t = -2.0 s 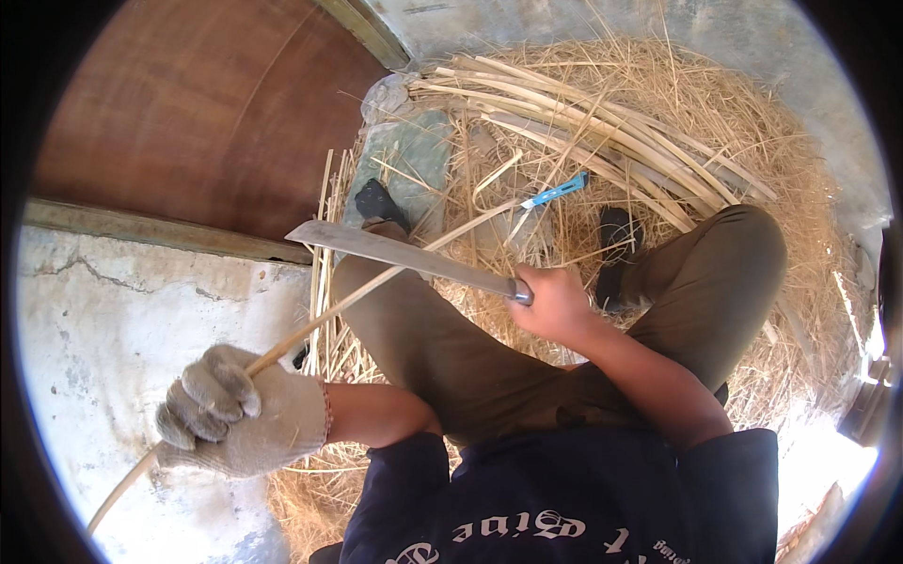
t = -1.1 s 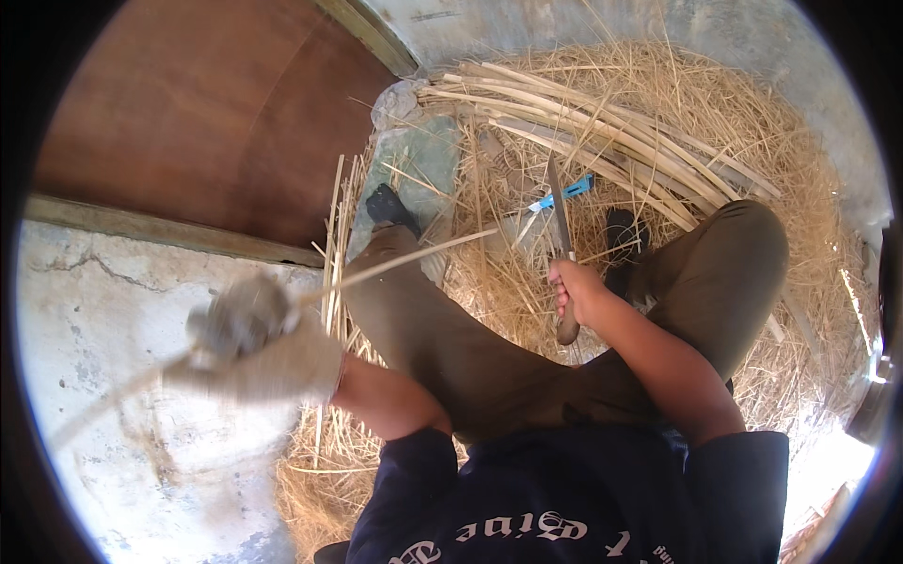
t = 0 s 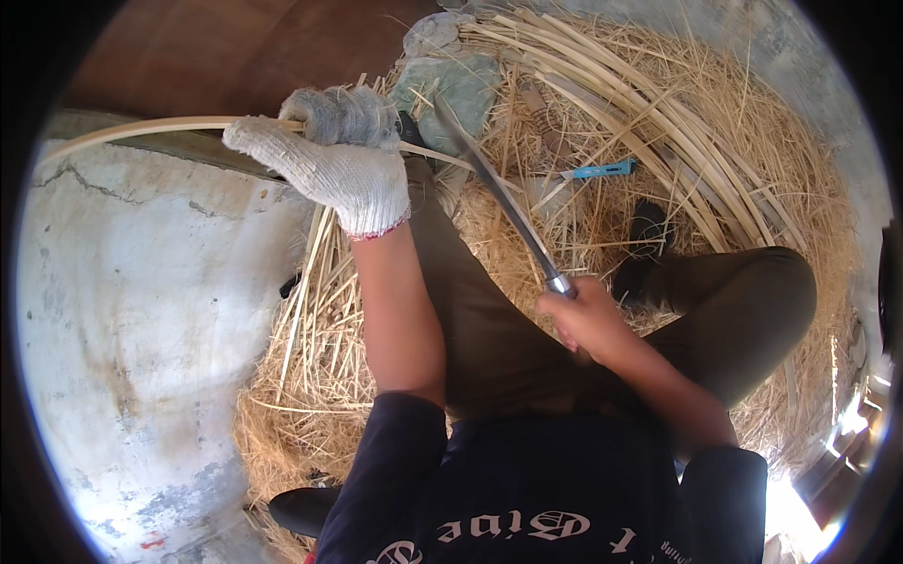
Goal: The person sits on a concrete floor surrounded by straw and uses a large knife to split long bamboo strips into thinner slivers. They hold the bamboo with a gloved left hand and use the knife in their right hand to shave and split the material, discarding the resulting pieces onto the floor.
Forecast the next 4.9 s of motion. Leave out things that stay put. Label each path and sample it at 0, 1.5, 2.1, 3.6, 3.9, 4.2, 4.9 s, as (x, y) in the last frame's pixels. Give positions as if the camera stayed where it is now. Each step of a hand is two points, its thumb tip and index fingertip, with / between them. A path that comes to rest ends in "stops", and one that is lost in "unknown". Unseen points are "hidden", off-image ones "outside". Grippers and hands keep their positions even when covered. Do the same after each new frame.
long bamboo strip: (293, 125) (273, 134) (266, 148) (298, 132) (290, 131) (294, 138) (337, 185)
large machete knife: (508, 206) (520, 190) (511, 227) (491, 219) (488, 215) (553, 249) (481, 203)
left hand: (216, 155)/(318, 154) (209, 162)/(300, 158) (205, 174)/(293, 165) (228, 158)/(318, 159) (222, 162)/(313, 159) (223, 163)/(319, 157) (154, 305)/(240, 259)
right hand: (543, 299)/(560, 317) (553, 299)/(568, 314) (552, 300)/(567, 310) (535, 293)/(546, 306) (538, 290)/(546, 296) (554, 287)/(568, 297) (547, 274)/(557, 280)

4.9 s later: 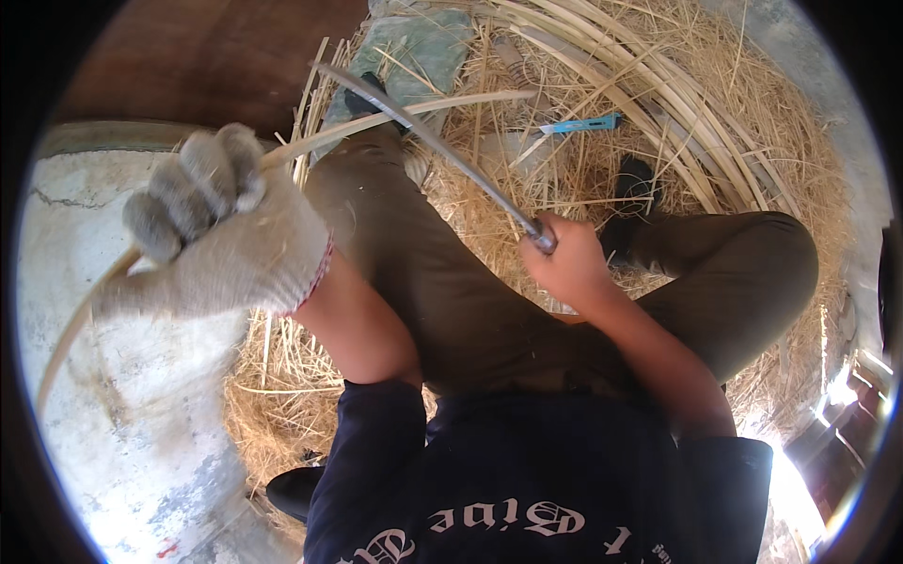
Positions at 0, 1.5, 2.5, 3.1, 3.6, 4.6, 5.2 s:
long bamboo strip: (282, 154) hidden hidden hidden (283, 196) hidden (265, 224)
large machete knife: (454, 161) (487, 119) (523, 85) (598, 64) (469, 155) (458, 126) (477, 111)
right hand: (529, 235)/(540, 241) (541, 218)/(548, 215) (557, 196)/(565, 199) (592, 161)/(594, 179) (530, 243)/(540, 242) (545, 222)/(561, 216) (572, 195)/(588, 189)

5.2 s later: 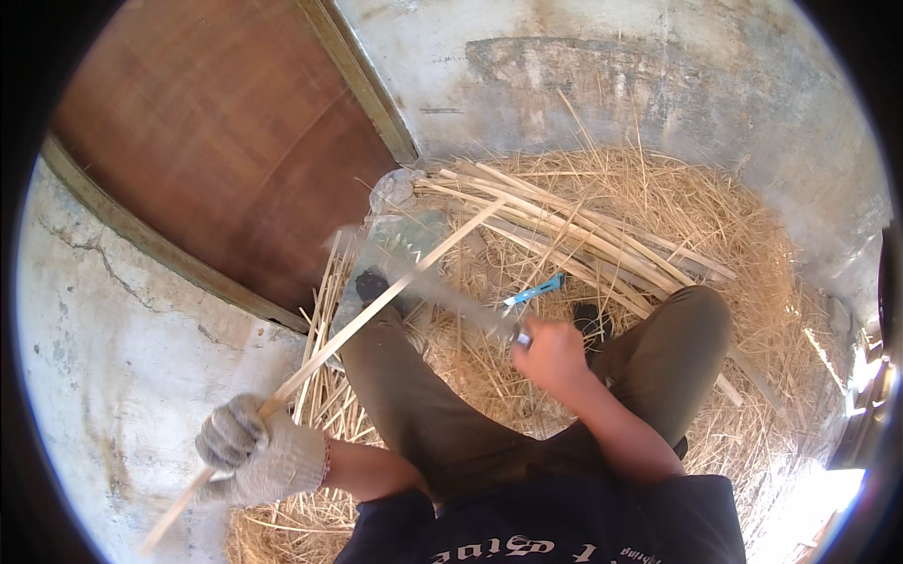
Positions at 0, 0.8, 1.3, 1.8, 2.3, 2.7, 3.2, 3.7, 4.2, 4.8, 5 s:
long bamboo strip: (322, 355) (293, 356) (271, 339) (275, 339) (266, 332) (273, 322) (282, 312) (269, 319) (316, 316) (356, 270) (353, 272)
large machete knife: (444, 296) (471, 217) (554, 119) (387, 239) (405, 183) (381, 238) (397, 254) (428, 165) (598, 83) (435, 212) (429, 214)
left hand: (195, 485)/(235, 463) (185, 508)/(218, 487) (194, 487)/(223, 458) (198, 428)/(238, 424) (189, 443)/(237, 452) (192, 451)/(227, 465) (185, 435)/(225, 451) (185, 466)/(223, 477) (207, 307)/(242, 336) (256, 224)/(283, 240) (261, 227)/(278, 242)
right hand: (516, 343)/(527, 336) (565, 220)/(570, 216) (579, 191)/(588, 199) (490, 262)/(497, 253) (495, 222)/(500, 215) (492, 235)/(495, 228) (505, 240)/(507, 231) (527, 210)/(529, 204) (567, 132)/(567, 137) (449, 305)/(446, 299) (450, 304)/(450, 302)

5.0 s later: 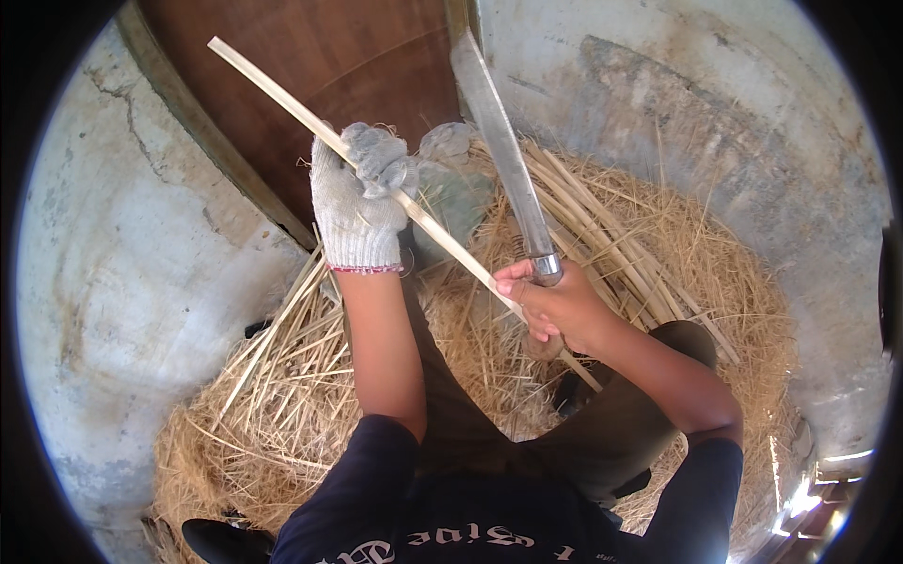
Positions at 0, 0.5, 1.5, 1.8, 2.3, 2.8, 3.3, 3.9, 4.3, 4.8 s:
long bamboo strip: (418, 214) (597, 148) (555, 195) (534, 212) (558, 205) (561, 201) (542, 203) (536, 195) (545, 204) (549, 219)
large machete knife: (518, 186) (647, 146) (539, 200) (529, 198) (582, 182) (610, 171) (575, 195) (718, 226) (674, 216) (589, 172)
left hand: (329, 124)/(345, 148) (548, 219)/(562, 226) (531, 244)/(517, 255) (527, 245)/(513, 254) (538, 251)/(525, 261) (531, 253)/(519, 263) (522, 252)/(509, 266) (510, 258)/(499, 271) (521, 257)/(522, 278) (531, 262)/(532, 286)
right hand: (504, 287)/(500, 283) (603, 185)/(601, 194) (619, 233)/(628, 231) (617, 236)/(624, 233) (641, 223)/(649, 224) (649, 219)/(655, 221) (646, 234)/(653, 231) (708, 237)/(711, 241) (670, 231)/(672, 232) (639, 234)/(646, 230)

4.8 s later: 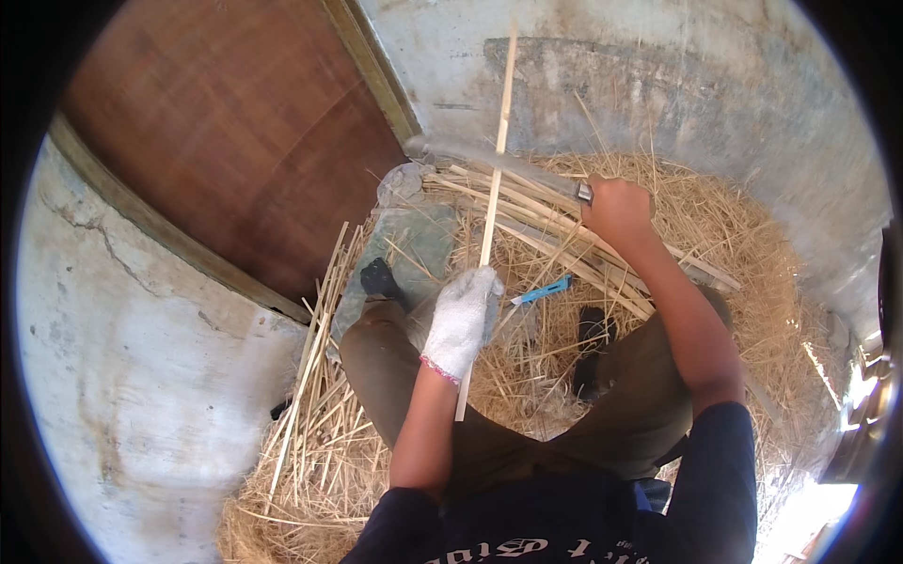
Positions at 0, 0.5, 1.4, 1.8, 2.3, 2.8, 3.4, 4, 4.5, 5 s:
long bamboo strip: (490, 226) (469, 230) (481, 244) (388, 282) (383, 277) (386, 279) (406, 266) (400, 254) (377, 229) (376, 239)
large machete knife: (519, 168) (491, 205) (517, 179) (519, 185) (511, 185) (513, 187) (498, 299) (475, 323) (490, 324) (489, 315)
left hand: (488, 270)/(496, 291) (477, 267)/(485, 286) (485, 287)/(490, 268) (283, 353)/(380, 318) (344, 267)/(364, 278) (299, 204)/(336, 212) (308, 229)/(357, 241) (321, 206)/(357, 213) (360, 198)/(352, 194) (365, 217)/(363, 211)
right hand: (587, 206)/(592, 199) (575, 215)/(580, 214) (591, 206)/(596, 204) (584, 221)/(588, 223) (581, 222)/(583, 223) (549, 250)/(567, 259) (507, 372)/(522, 385) (498, 385)/(512, 392) stops

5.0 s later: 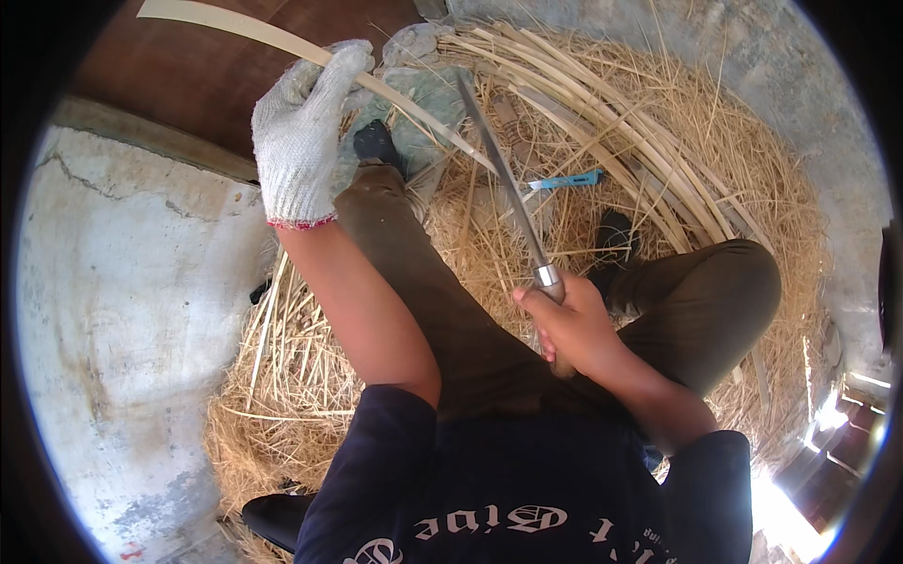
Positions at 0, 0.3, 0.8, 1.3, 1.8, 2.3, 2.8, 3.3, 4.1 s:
long bamboo strip: (372, 85) (385, 75) (407, 79) (402, 75) (400, 70) (401, 67) (397, 66) (393, 71) (407, 66)
large machete knife: (515, 202) (500, 206) (520, 193) (535, 180) (555, 170) (520, 180) (507, 196) (501, 190) (513, 187)
left hand: (359, 54)/(358, 50) (373, 57)/(361, 42) (392, 63)/(385, 41) (386, 53)/(379, 40) (385, 47)/(382, 35) (390, 44)/(386, 31) (383, 43)/(376, 34) (376, 40)/(363, 32) (390, 44)/(374, 30)
right hand: (519, 292)/(531, 305) (510, 304)/(525, 316) (525, 297)/(538, 308) (525, 298)/(539, 305) (528, 290)/(541, 297) (522, 291)/(534, 303) (523, 285)/(535, 290) (521, 284)/(534, 287) (530, 274)/(542, 281)

